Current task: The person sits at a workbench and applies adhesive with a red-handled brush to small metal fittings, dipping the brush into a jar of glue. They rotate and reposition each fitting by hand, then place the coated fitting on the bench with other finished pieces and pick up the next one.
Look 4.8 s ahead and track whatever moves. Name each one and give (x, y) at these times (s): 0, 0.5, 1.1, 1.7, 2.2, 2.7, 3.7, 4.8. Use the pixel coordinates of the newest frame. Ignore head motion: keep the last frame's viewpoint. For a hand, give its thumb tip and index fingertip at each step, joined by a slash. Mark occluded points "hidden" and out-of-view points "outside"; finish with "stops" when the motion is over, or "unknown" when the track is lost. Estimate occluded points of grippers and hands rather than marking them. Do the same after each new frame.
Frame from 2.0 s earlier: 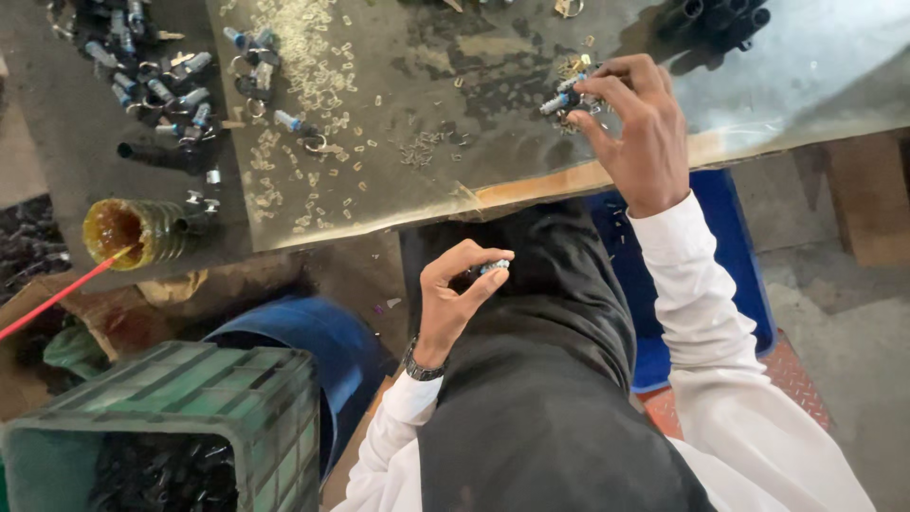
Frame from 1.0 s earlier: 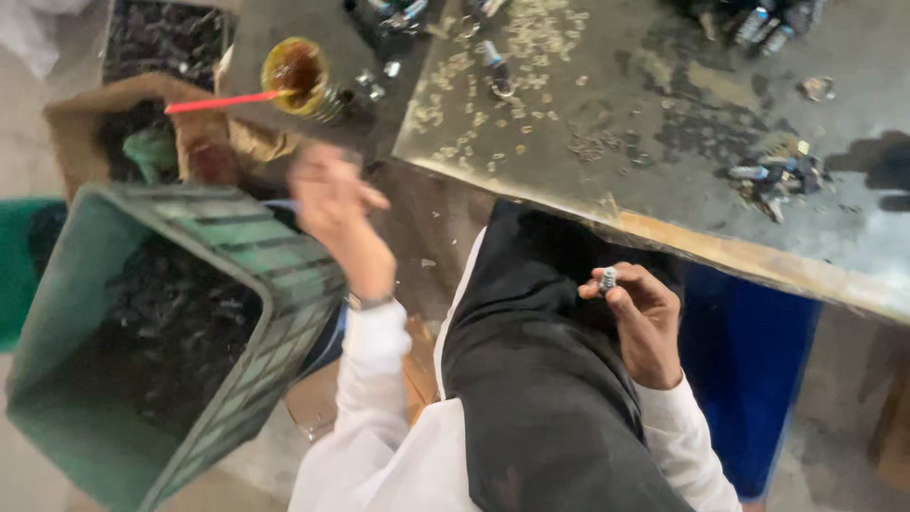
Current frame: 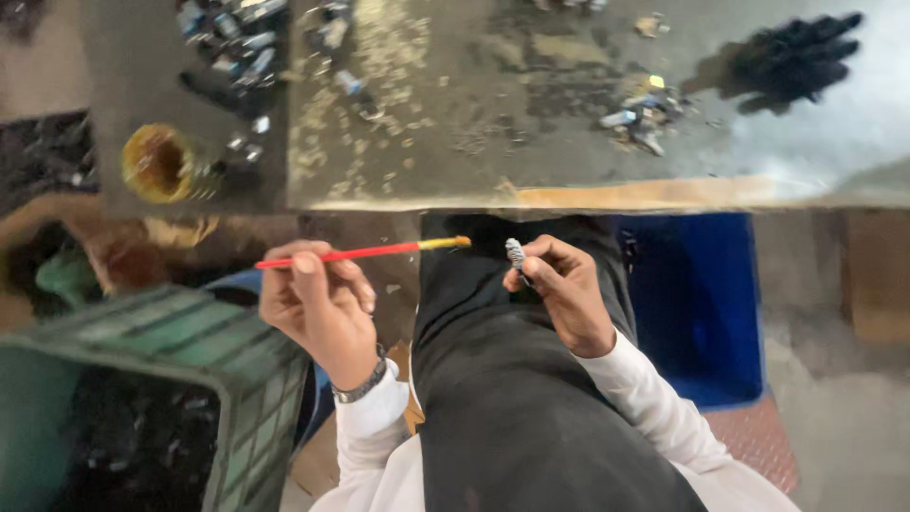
red-handled brush: (363, 253) (473, 244) (468, 248) (91, 257) (118, 225) stops
metal lock fitting with black key: (516, 256) (558, 256) (557, 258) (683, 270) hidden hidden hidden hidden
metal lock fitting with black key: (354, 87) (354, 87) (354, 87) (354, 87) (354, 87) (354, 92) (574, 272) (560, 249)
left hand: (296, 254)/(317, 251) (424, 238)/(432, 237) (432, 240)/(437, 239) (41, 277)/(43, 264) (349, 113)/(335, 119) (375, 93)/(345, 99) (491, 185)/(508, 150) (482, 217)/(481, 207)
right hand: (531, 264)/(523, 264) (571, 260)/(564, 262) (569, 264)/(562, 265) (682, 269)/(686, 267) (469, 391)/(417, 346) (397, 435)/(374, 356) (564, 273)/(552, 286) (538, 253)/(538, 262)

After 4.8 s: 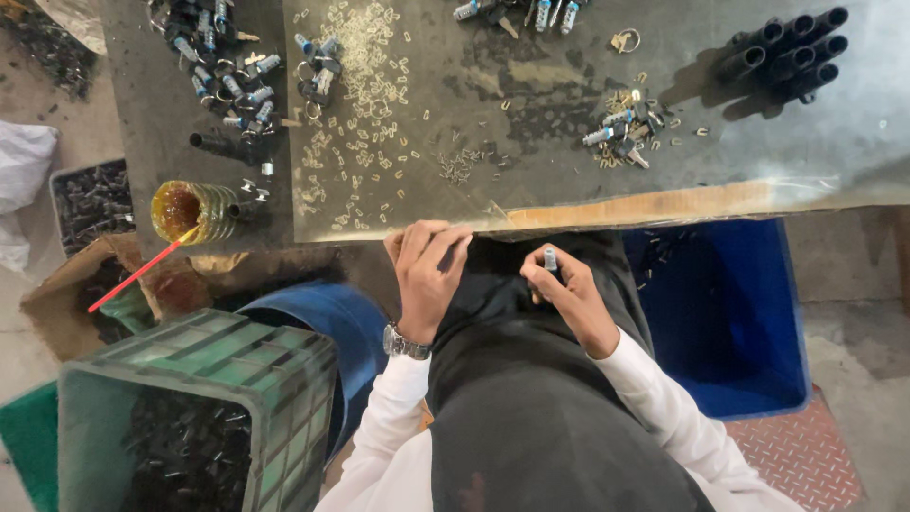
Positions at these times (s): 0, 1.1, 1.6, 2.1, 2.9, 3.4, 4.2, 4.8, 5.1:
metal lock fitting with black key: (550, 263) (524, 249) (537, 209) (528, 233) (539, 191) (550, 251) (542, 271) (513, 295) (500, 281)
left hand: (468, 238)/(466, 229) (494, 235)/(494, 233) (487, 218)/(487, 208) (498, 226)/(495, 222) (464, 209)/(461, 212) (496, 256)/(494, 248) (524, 274)/(518, 267) (268, 262)/(263, 251) (113, 269)/(115, 275)
right hand: (527, 269)/(529, 278) (503, 247)/(510, 235) (516, 216)/(523, 206) (505, 231)/(514, 221) (521, 197)/(535, 190) (556, 261)/(551, 243) (543, 286)/(548, 275) (518, 305)/(519, 299) (506, 290)/(507, 285)

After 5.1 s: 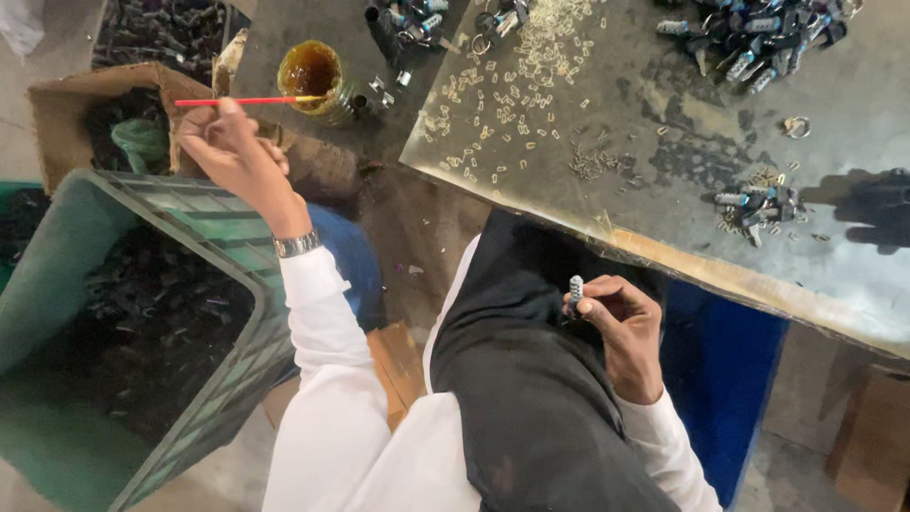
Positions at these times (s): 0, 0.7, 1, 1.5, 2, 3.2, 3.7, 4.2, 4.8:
red-handled brush: (249, 101) (262, 111) (271, 140) (510, 224) (519, 222) (238, 75) stops
metal lock fitting with black key: (576, 292) (552, 295) (560, 288) (601, 276) (604, 277) (701, 340) hidden hidden hidden
left hand: (223, 105)/(215, 110) (261, 103)/(265, 100) (242, 140)/(258, 140) (513, 212)/(516, 213) (526, 212)/(528, 213) (256, 123)/(227, 113) (505, 85)/(493, 80) unknown
right hand: (581, 303)/(583, 298) (558, 306)/(558, 297) (567, 299)/(567, 291) (609, 287)/(606, 283) (610, 289)/(610, 285) (700, 339)/(707, 334) (691, 343)/(703, 337) (639, 346)/(649, 337) (597, 321)/(567, 330)

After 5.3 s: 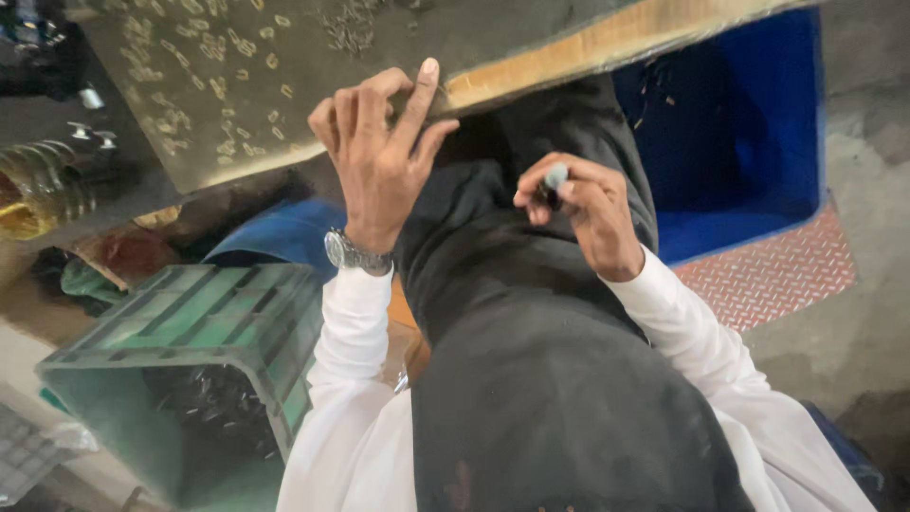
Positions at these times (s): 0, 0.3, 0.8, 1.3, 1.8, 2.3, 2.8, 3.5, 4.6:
red-handled brush: hidden hidden hidden hidden hidden hidden outside (295, 203) (318, 187)
metal lock fitting with black key: (553, 181) (536, 176) (532, 186) (522, 201) (514, 203) (501, 198) (471, 180) (453, 172) (482, 163)
left hand: (456, 122)/(433, 61) (445, 130)/(437, 99) (495, 202)/(491, 194) (497, 204)/(493, 193) (501, 204)/(493, 198) outside outside (195, 230)/(236, 218) (233, 204)/(264, 199)
right hand: (563, 188)/(524, 186) (554, 181)/(516, 177) (531, 201)/(533, 186) (516, 222)/(534, 204) (514, 219)/(537, 201) (505, 215)/(509, 193) (479, 196)/(477, 178) (466, 187)/(472, 177) (498, 182)/(502, 169)

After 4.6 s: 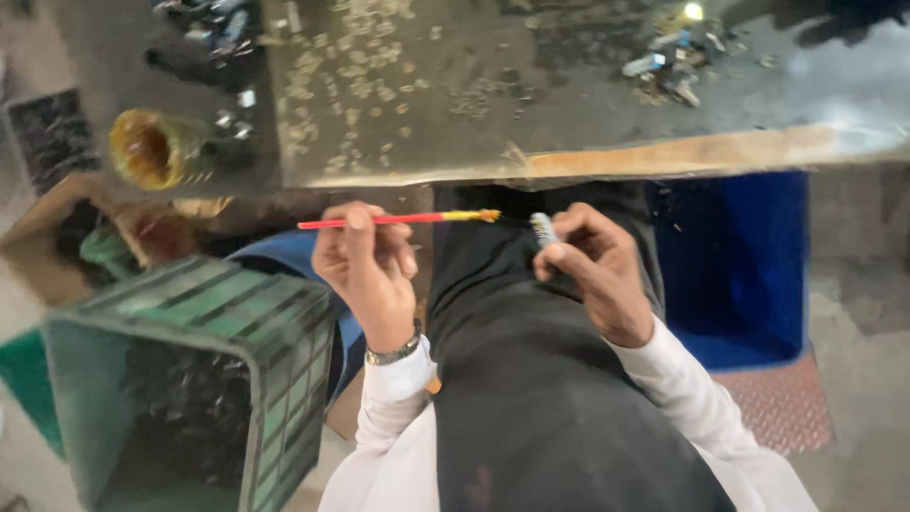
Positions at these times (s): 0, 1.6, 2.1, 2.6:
red-handled brush: (398, 219) (77, 187) stops
right hand: (554, 250)/(559, 241) (658, 219)/(663, 198) (654, 246)/(649, 227) outside

